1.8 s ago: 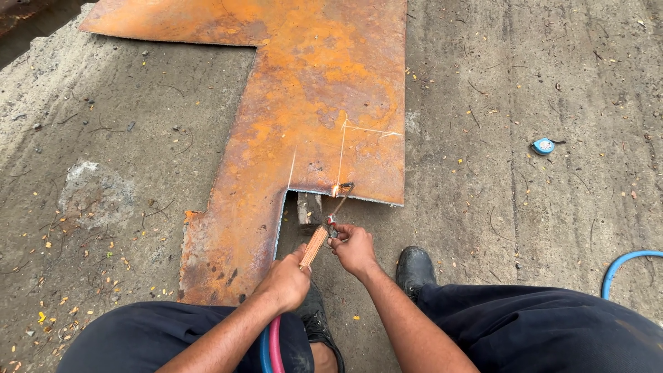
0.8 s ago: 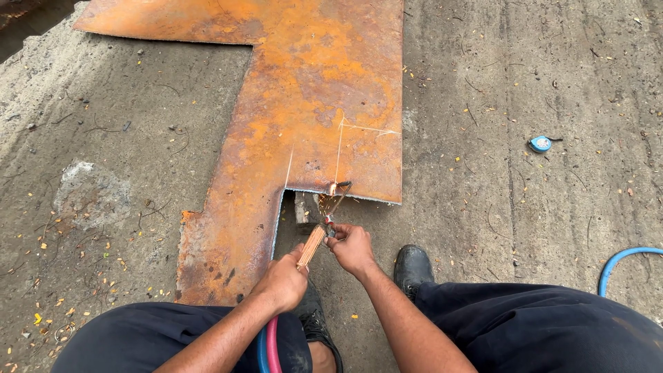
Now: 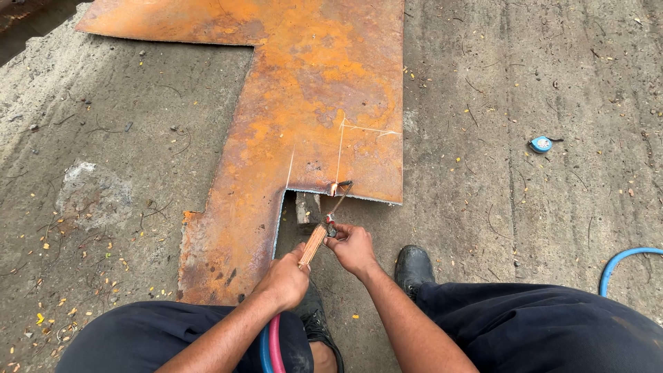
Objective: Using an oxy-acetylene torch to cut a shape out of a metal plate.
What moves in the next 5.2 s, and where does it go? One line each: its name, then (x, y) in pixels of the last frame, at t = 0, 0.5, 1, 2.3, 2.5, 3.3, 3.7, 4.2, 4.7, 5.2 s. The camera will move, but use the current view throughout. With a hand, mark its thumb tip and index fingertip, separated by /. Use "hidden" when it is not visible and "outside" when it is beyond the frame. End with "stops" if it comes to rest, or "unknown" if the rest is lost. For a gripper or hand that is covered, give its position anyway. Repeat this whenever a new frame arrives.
right hand: (326, 241)/(336, 225) (326, 242)/(335, 225) (326, 243)/(336, 225) (332, 223)/(338, 217) (335, 231)/(345, 216) stops

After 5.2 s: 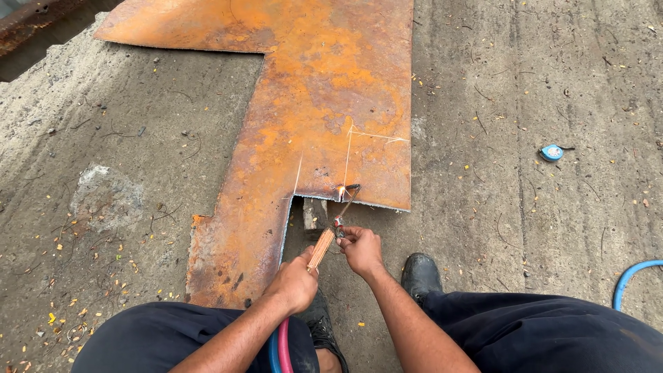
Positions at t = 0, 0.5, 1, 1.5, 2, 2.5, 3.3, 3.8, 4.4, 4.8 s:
oxy-acetylene cutting torch with red and blue hoses: (328, 235) (328, 234) (328, 235) (328, 235) (328, 234) (328, 234) (328, 233) (328, 232) (331, 208) (325, 222)
left hand: (312, 270)/(308, 247) (313, 270)/(308, 246) (313, 270)/(308, 246) (313, 268)/(309, 245) (312, 269)/(307, 245) (313, 268)/(308, 245) (313, 267)/(307, 243) (313, 266)/(308, 243) (321, 260)/(312, 222) (305, 272)/(303, 231)
right hand: (339, 241)/(344, 230) (339, 241)/(344, 229) (338, 241)/(344, 230) (339, 241)/(345, 229) (338, 241)/(345, 228) (338, 241)/(345, 227) (338, 241)/(345, 227) (338, 241)/(344, 226) (340, 220)/(347, 203) (336, 231)/(341, 221)

